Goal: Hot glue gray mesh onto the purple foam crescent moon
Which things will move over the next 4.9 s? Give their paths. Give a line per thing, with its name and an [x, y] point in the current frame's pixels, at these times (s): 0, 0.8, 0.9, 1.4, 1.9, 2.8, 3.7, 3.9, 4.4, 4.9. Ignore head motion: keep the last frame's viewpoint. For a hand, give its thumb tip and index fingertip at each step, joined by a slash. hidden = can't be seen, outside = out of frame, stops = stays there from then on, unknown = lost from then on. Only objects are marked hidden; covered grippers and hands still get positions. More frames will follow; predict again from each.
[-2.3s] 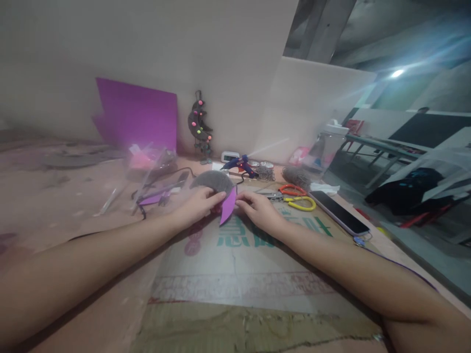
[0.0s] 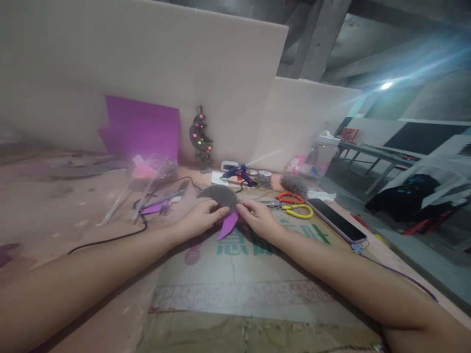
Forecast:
purple foam crescent with gray mesh: [225, 199] [225, 198] [225, 197] [226, 194] [221, 200] [219, 196] [215, 193] stops
blue hot glue gun: [239, 173] [239, 173] [239, 173] [239, 173] [239, 173] [239, 173] [239, 173] [239, 173] [239, 173] [260, 169]
left hand: [230, 209]/[219, 221] [231, 209]/[221, 221] [231, 207]/[220, 220] [227, 201]/[220, 212] [224, 202]/[224, 212] [222, 196]/[224, 198] [217, 191]/[221, 189] stops
right hand: [237, 206]/[243, 218] [236, 207]/[241, 219] [236, 207]/[240, 219] [238, 209]/[237, 211] [236, 211]/[236, 211] [241, 200]/[240, 190] [259, 191]/[256, 185] [259, 189]/[258, 177] [239, 180]/[242, 179] [254, 175]/[254, 175]

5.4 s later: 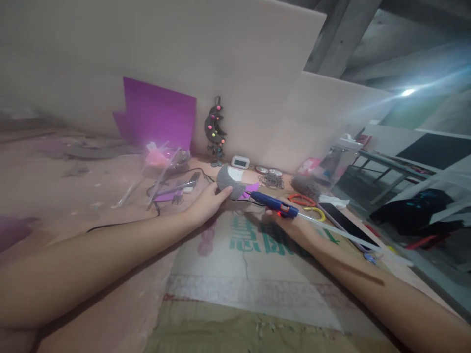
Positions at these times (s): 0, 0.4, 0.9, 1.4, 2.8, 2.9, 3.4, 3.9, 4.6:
blue hot glue gun: [274, 204] [270, 211] [269, 212] [269, 212] [270, 211] [271, 211] [272, 209] [273, 208] [274, 205]

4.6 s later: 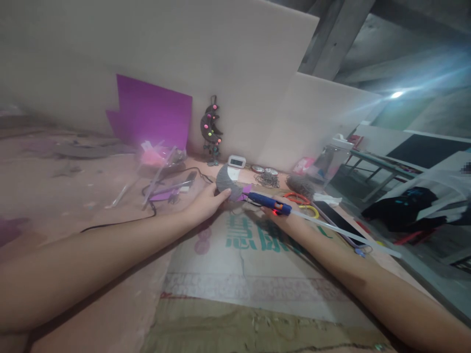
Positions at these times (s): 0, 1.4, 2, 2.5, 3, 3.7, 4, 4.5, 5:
purple foam crescent with gray mesh: [231, 188] [232, 189] [234, 189] [237, 189] [239, 194] [235, 187] [232, 187] [233, 188] [234, 192]
blue hot glue gun: [269, 203] [273, 201] [285, 189] [281, 186] [264, 178] [246, 170] stops
left hand: [233, 189]/[232, 190] [233, 192]/[231, 194] [232, 190]/[228, 197] [234, 189]/[231, 196] [239, 194]/[233, 199] [237, 190]/[232, 195] [234, 190]/[230, 198] [234, 191]/[228, 198] [236, 196]/[235, 191]
right hand: [263, 207]/[270, 211] [266, 204]/[273, 208] [279, 193]/[275, 205] [278, 189]/[270, 197] unknown

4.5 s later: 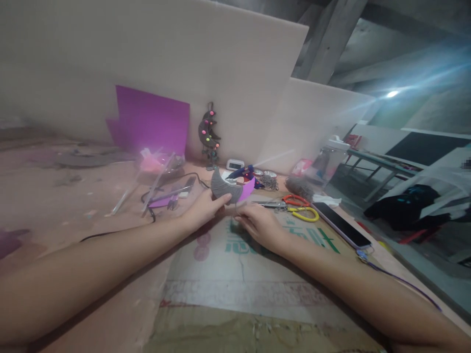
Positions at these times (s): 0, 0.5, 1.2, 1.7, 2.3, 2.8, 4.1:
purple foam crescent with gray mesh: [231, 192] [233, 196] [237, 198] [237, 198] [239, 201] [241, 203] [239, 199]
left hand: [233, 196]/[226, 202] [234, 200]/[233, 195] [236, 209]/[235, 197] [238, 211]/[234, 198] [238, 212]/[234, 201] [240, 215]/[236, 203] [232, 198]/[226, 174]
right hand: [237, 218]/[237, 221] [257, 194]/[257, 197] [256, 195]/[257, 197] [255, 196]/[256, 199] [260, 205]/[260, 210] [258, 196]/[257, 196] [255, 196]/[255, 204]

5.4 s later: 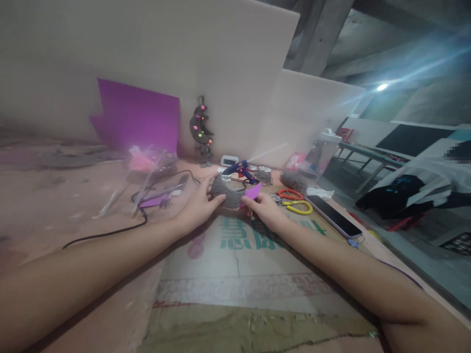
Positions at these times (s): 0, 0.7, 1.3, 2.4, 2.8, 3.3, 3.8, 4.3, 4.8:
left hand: [227, 196]/[221, 174] [227, 195]/[228, 183] [229, 199]/[231, 187] [227, 196]/[228, 185] [227, 196]/[227, 185] [227, 197]/[227, 186] [228, 194]/[228, 193] [230, 196]/[228, 197] [228, 193]/[225, 196]
right hand: [241, 197]/[242, 209] [245, 194]/[246, 203] [245, 193]/[242, 199] [247, 190]/[246, 204] [244, 195]/[245, 204] [243, 195]/[244, 207] [242, 197]/[244, 207] [241, 196]/[244, 206] [240, 199]/[243, 207]

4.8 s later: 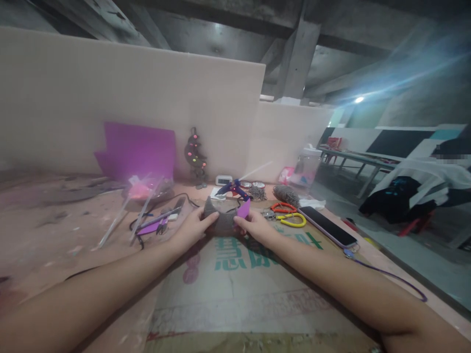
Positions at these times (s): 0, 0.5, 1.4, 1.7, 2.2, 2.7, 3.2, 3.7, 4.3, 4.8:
purple foam crescent with gray mesh: [224, 220] [224, 219] [219, 209] [217, 209] [216, 211] [218, 206] [226, 199] [223, 200] stops
left hand: [220, 213]/[218, 215] [221, 213]/[220, 212] [223, 218]/[224, 211] [223, 219]/[222, 220] [221, 222]/[222, 214] [222, 218]/[221, 213] [216, 213]/[216, 209] [215, 211]/[216, 211] [216, 216]/[217, 213] [212, 222]/[216, 213]
right hand: [231, 218]/[236, 225] [239, 209]/[240, 216] [236, 213]/[232, 206] [233, 216]/[230, 212] [232, 217]/[232, 220] [233, 219]/[234, 219] [238, 210]/[240, 213] [236, 211]/[239, 214] stops

